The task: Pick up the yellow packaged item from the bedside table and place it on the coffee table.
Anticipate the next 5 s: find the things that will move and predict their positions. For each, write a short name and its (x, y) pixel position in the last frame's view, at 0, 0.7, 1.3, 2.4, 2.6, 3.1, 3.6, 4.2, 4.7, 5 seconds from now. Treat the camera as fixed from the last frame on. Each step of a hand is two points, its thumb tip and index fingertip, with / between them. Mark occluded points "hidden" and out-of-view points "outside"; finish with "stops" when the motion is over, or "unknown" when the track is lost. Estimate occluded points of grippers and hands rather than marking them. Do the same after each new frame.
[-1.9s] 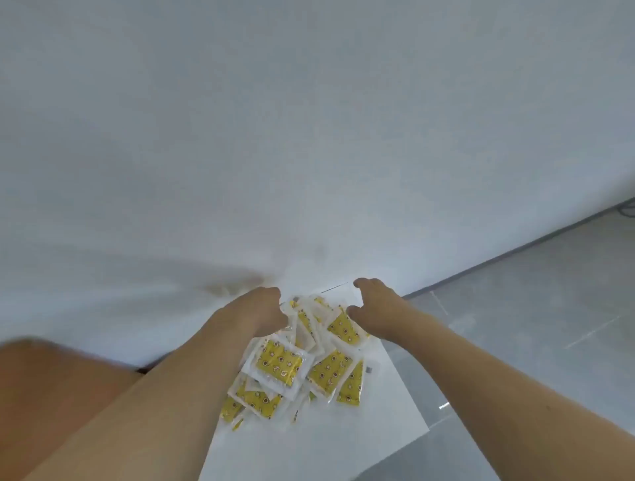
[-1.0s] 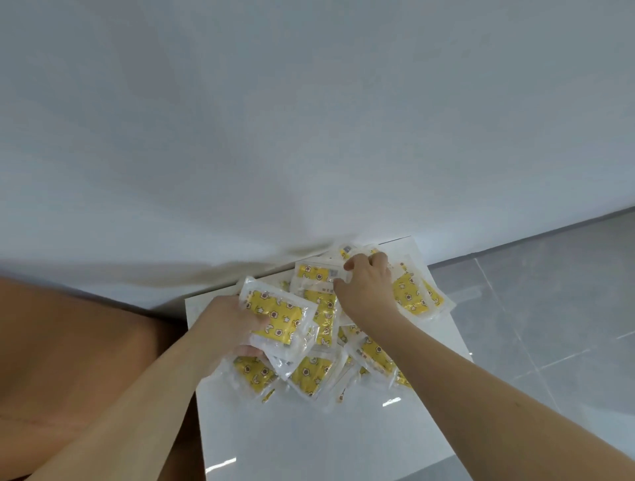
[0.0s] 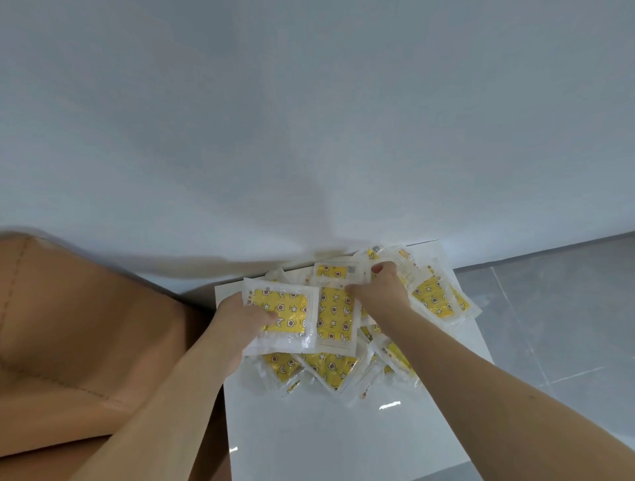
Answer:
bunch of yellow packets: (281, 313) (283, 317) (388, 297) hidden hidden hidden hidden hidden hidden hidden
bunch of yellow packets: (336, 313) (340, 307) (549, 325) hidden hidden hidden hidden hidden hidden hidden
left hand: (282, 320)/(278, 304) (281, 321)/(276, 307) (382, 303)/(366, 272) unknown
right hand: (347, 284)/(374, 269) (337, 284)/(339, 282) (546, 282)/(545, 281) unknown

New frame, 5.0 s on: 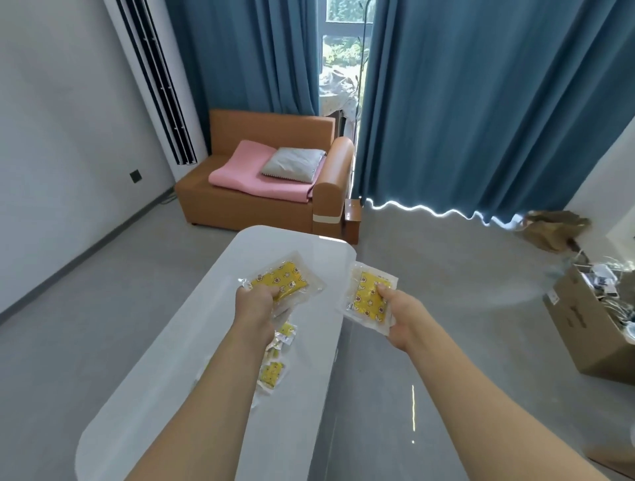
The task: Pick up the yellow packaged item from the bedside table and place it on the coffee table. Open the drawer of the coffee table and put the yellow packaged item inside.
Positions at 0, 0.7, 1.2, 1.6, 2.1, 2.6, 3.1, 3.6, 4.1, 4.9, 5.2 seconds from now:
bunch of yellow packets: (282, 282) (309, 267) (318, 299) stops
bunch of yellow packets: (370, 297) (353, 260) (332, 278) stops
white coffee table drawer: hidden hidden (336, 351) (336, 351) (336, 351) (336, 351) (331, 358) (342, 372) (365, 363) (379, 365) (379, 365)
left hand: (278, 292)/(264, 284) (305, 271)/(292, 255) (314, 301)/(302, 291) (313, 300)/(305, 289) (313, 298)/(307, 293) (347, 358)/(348, 352) (344, 374)/(336, 355) (355, 357)/(355, 354) (364, 360)/(363, 369) (366, 348)/(365, 349) (335, 311)/(329, 305)
right hand: (372, 288)/(368, 292) (354, 253)/(355, 255) (335, 274)/(336, 275) (335, 274)/(341, 263) (343, 283)/(344, 272) (347, 330)/(338, 328) (344, 332)/(338, 328) (348, 330)/(347, 333) (360, 338)/(361, 338) (363, 337)/(369, 340) (344, 294)/(340, 291)

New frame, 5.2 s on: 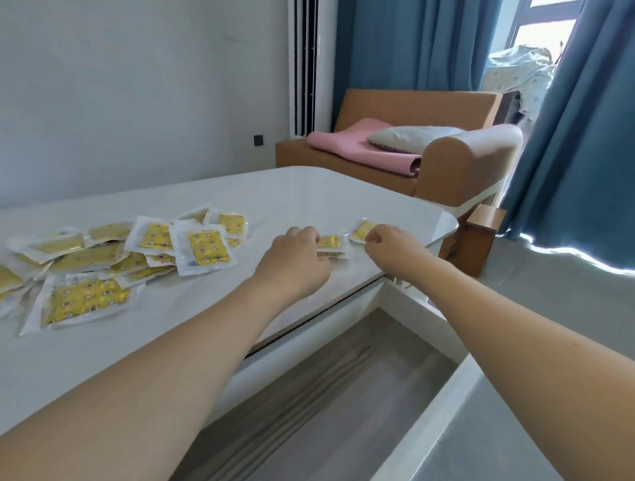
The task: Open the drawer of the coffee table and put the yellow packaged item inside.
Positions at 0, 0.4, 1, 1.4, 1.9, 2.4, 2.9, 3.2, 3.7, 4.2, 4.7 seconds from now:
bunch of yellow packets: (329, 243) (334, 241) (334, 257) (342, 292) outside outside outside outside outside outside outside
bunch of yellow packets: (363, 230) (356, 232) (368, 239) (384, 282) (299, 436) (259, 478) outside outside outside outside outside
left hand: (320, 256)/(318, 243) (348, 251)/(332, 229) (352, 274)/(332, 241) (340, 294)/(329, 277) outside outside outside outside outside outside outside
right hand: (374, 244)/(370, 244) (357, 225)/(365, 226) (357, 235)/(378, 217) (368, 259)/(386, 260) (293, 390)/(302, 390) (255, 436)/(262, 422) outside/(262, 470) outside outside/(241, 449) outside outside

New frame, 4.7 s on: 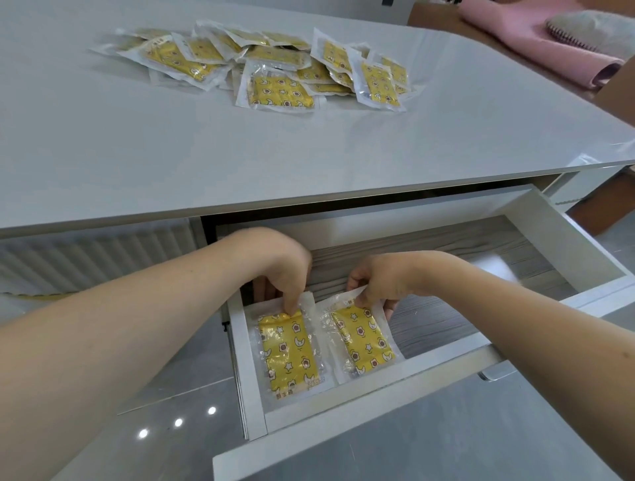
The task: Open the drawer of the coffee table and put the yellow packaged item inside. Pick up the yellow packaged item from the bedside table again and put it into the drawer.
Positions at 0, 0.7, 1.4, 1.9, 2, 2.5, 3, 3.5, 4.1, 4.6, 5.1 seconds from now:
bunch of yellow packets: (288, 352) (290, 353) (330, 308) hidden hidden hidden hidden hidden hidden hidden hidden
bunch of yellow packets: (361, 337) (365, 339) (476, 223) (476, 223) (476, 223) hidden hidden hidden hidden hidden hidden
left hand: (293, 316)/(289, 300) (297, 302)/(290, 293) (570, 80)/(558, 75) unknown
right hand: (359, 304)/(349, 300) (363, 303)/(353, 289) (578, 171)/(561, 154) unknown

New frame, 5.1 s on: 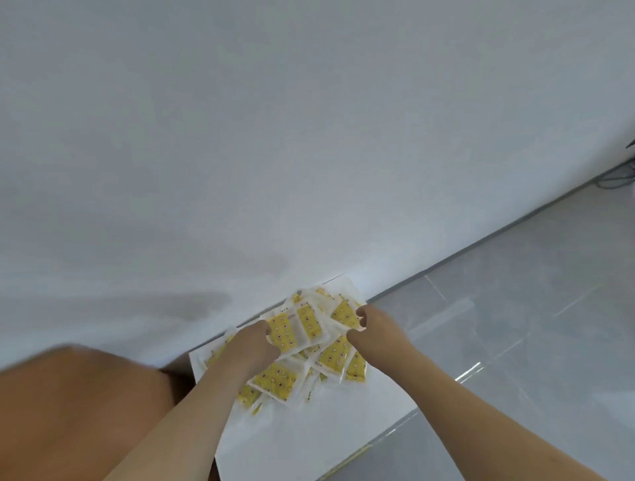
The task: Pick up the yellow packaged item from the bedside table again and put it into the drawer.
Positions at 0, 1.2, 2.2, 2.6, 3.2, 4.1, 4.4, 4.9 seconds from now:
bunch of yellow packets: (278, 380) (258, 388) (502, 191) hidden hidden hidden hidden hidden
bunch of yellow packets: (285, 332) (282, 331) outside hidden hidden hidden hidden hidden
left hand: (275, 347)/(268, 329) (245, 384)/(246, 371) (427, 192)/(426, 174) unknown
right hand: (355, 330)/(358, 308) (306, 331)/(310, 310) outside unknown

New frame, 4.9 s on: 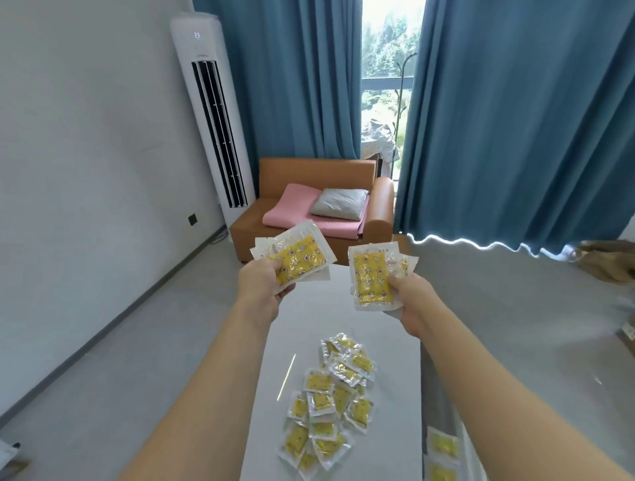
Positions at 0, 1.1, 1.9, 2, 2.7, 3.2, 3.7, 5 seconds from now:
bunch of yellow packets: (299, 257) (480, 300) (451, 403) (446, 407) (439, 413) (438, 419) (436, 406) (433, 394)
bunch of yellow packets: (374, 276) (518, 288) (454, 365) (449, 369) (438, 374) (438, 376) (439, 376) (442, 364)
left hand: (281, 262)/(280, 256) (466, 301)/(467, 299) (441, 399)/(436, 396) (435, 403)/(432, 398) (432, 401)/(426, 405) (427, 407)/(421, 407) (422, 402)/(427, 398) (423, 395)/(424, 393)
right hand: (388, 277)/(385, 273) (531, 285)/(524, 284) (461, 359)/(459, 360) (456, 362)/(453, 363) (444, 367)/(439, 364) (443, 368)/(440, 365) (444, 369)/(441, 366) (446, 362)/(442, 360)

